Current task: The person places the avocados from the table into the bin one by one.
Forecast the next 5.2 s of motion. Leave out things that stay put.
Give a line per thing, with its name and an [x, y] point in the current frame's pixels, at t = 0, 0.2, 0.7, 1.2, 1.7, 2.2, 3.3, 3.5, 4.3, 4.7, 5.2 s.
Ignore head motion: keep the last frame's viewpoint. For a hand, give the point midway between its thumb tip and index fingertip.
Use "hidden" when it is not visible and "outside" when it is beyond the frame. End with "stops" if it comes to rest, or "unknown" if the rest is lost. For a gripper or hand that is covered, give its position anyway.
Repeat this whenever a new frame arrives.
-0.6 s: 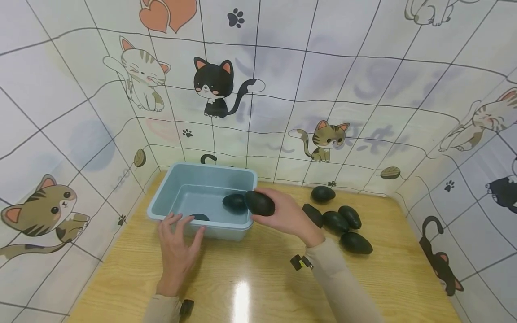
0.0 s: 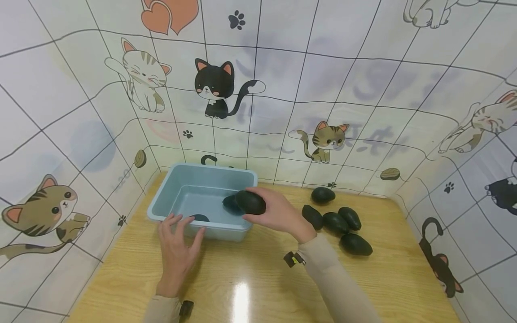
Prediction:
dark green avocado: [250, 203] [248, 202] [241, 203] [237, 203] [231, 201] [214, 206] stops
right hand: [247, 203] [245, 203] [238, 205] [235, 205] [228, 202] [232, 199] [247, 202] [248, 202] [259, 204] [266, 206] [273, 208]

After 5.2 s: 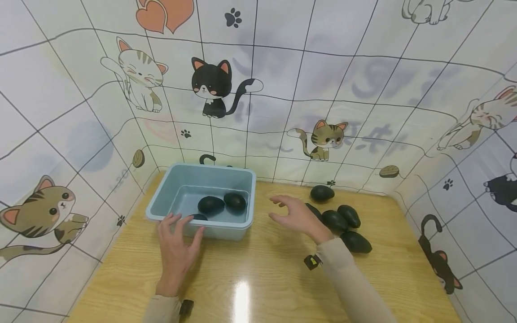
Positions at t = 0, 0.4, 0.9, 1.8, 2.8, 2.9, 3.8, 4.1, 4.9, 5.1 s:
right hand: [272, 207] [278, 209] [281, 211] [287, 213] [299, 210] [300, 210] [311, 211] [312, 212] stops

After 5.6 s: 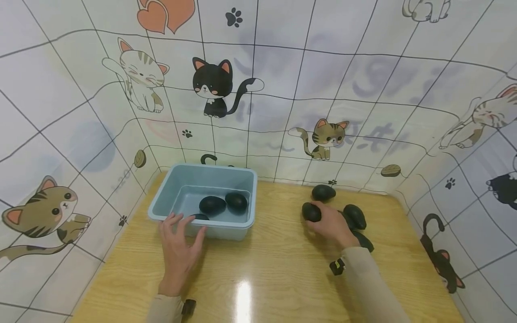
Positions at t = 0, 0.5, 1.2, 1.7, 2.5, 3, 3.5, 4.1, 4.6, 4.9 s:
dark green avocado: [312, 213] [310, 209] [308, 205] [302, 202] [295, 199] [291, 199] [285, 196] [276, 194] [267, 194] [260, 193]
right hand: [312, 212] [311, 209] [309, 204] [303, 201] [296, 200] [291, 199] [285, 197] [275, 195] [265, 195] [259, 194]

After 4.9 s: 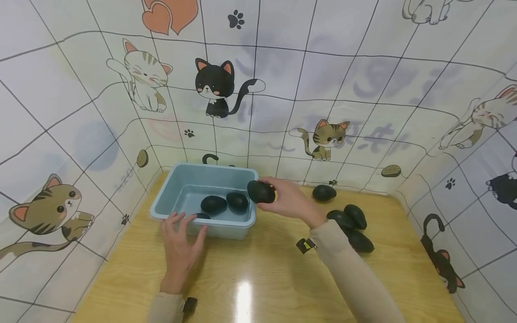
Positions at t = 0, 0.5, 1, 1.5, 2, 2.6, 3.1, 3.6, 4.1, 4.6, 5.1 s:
dark green avocado: [261, 192] [253, 193] [245, 194] [240, 193] [234, 192] [234, 216] stops
right hand: [260, 193] [252, 194] [245, 195] [239, 194] [233, 194] [236, 194] [246, 194] [253, 197] [257, 198] [261, 199] [266, 203]

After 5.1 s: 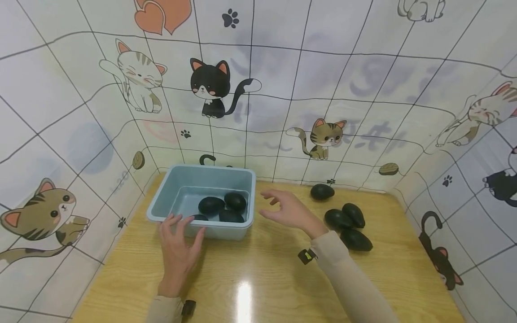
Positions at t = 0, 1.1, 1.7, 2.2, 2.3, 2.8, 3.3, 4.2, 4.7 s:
right hand: [264, 203] [280, 212] [289, 216] [298, 219] [300, 219] [309, 219] [319, 219] [341, 218] [350, 218]

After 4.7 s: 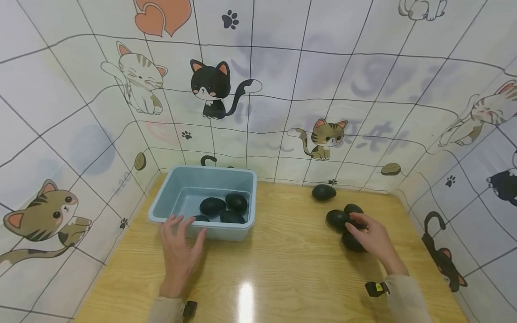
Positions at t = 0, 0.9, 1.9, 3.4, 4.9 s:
dark green avocado: [355, 241] [356, 239] [359, 238] [354, 227] [334, 217]
right hand: [351, 219] [355, 232] [355, 236] [350, 223] [331, 214]

